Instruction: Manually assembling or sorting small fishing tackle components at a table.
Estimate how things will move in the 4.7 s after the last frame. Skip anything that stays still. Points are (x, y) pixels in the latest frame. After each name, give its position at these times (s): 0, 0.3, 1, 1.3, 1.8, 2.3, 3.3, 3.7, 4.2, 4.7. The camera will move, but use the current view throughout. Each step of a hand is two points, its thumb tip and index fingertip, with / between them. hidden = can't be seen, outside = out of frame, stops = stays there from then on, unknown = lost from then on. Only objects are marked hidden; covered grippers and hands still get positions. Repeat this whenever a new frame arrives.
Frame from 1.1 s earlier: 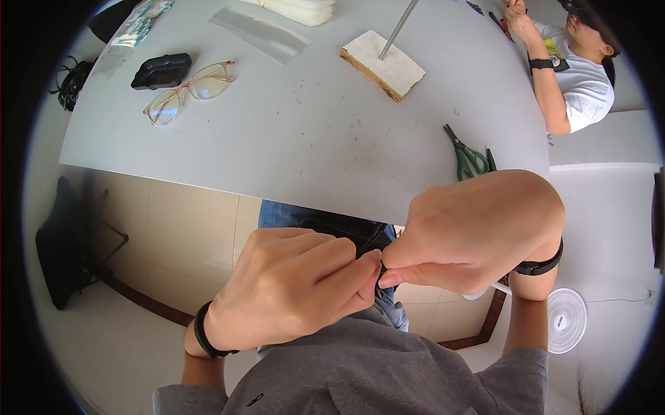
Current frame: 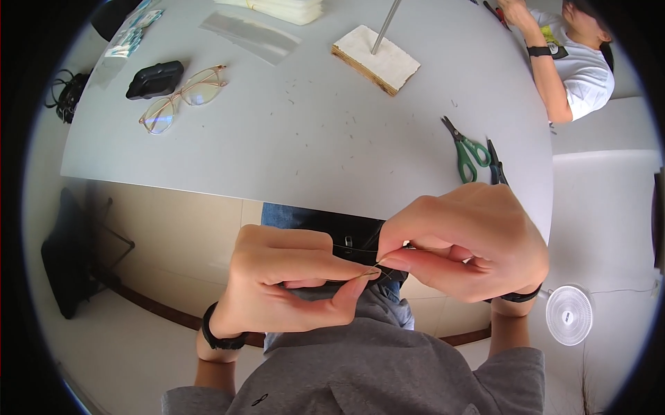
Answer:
small metal fishing hook: (372, 274) (373, 277) (370, 276) (369, 273) (362, 264) (357, 249) (359, 244) (366, 259) (353, 249) (358, 248)
thin green fishing line: (377, 266) (376, 268) (370, 272) (374, 266) (364, 255) (363, 247) (366, 244) (369, 248) (364, 246) (363, 250)
left hand: (341, 282)/(362, 271) (343, 286)/(365, 272) (343, 283)/(360, 272) (342, 281)/(365, 269) (342, 273)/(364, 261) (337, 259)/(358, 246) (338, 255)/(355, 240) (343, 267)/(365, 253) (335, 259)/(355, 243) (339, 257)/(356, 241)
right hand: (397, 256)/(388, 251) (401, 264)/(396, 259) (399, 268)/(392, 264) (396, 262)/(390, 255) (380, 250)/(373, 241) (375, 247)/(374, 234) (393, 266)/(389, 233) (383, 243)/(386, 229) (381, 255)/(381, 245) (394, 277)/(380, 245)

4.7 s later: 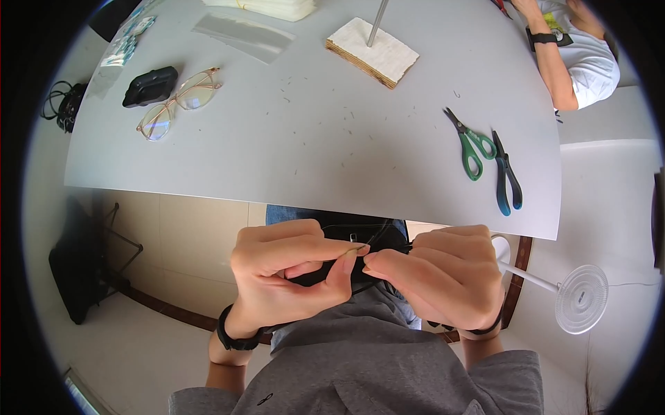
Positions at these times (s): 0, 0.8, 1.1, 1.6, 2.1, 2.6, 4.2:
small metal fishing hook: (359, 248) (351, 253) (349, 245) (349, 241) (344, 233) hidden (353, 270)
thin green fishing line: (365, 250) (360, 249) (356, 246) (352, 246) (349, 240) (354, 224) (354, 265)
left hand: (341, 257)/(357, 241) (334, 262)/(351, 251) (331, 254)/(348, 241) (335, 250)/(346, 237) (332, 241)/(342, 227) (342, 273)/(361, 262) (338, 271)/(356, 262)
right hand: (397, 277)/(381, 246) (376, 252)/(375, 244) (384, 271)/(370, 251) (384, 290)/(365, 256) (375, 271)/(367, 257) (387, 266)/(363, 256) (389, 265)/(362, 243)

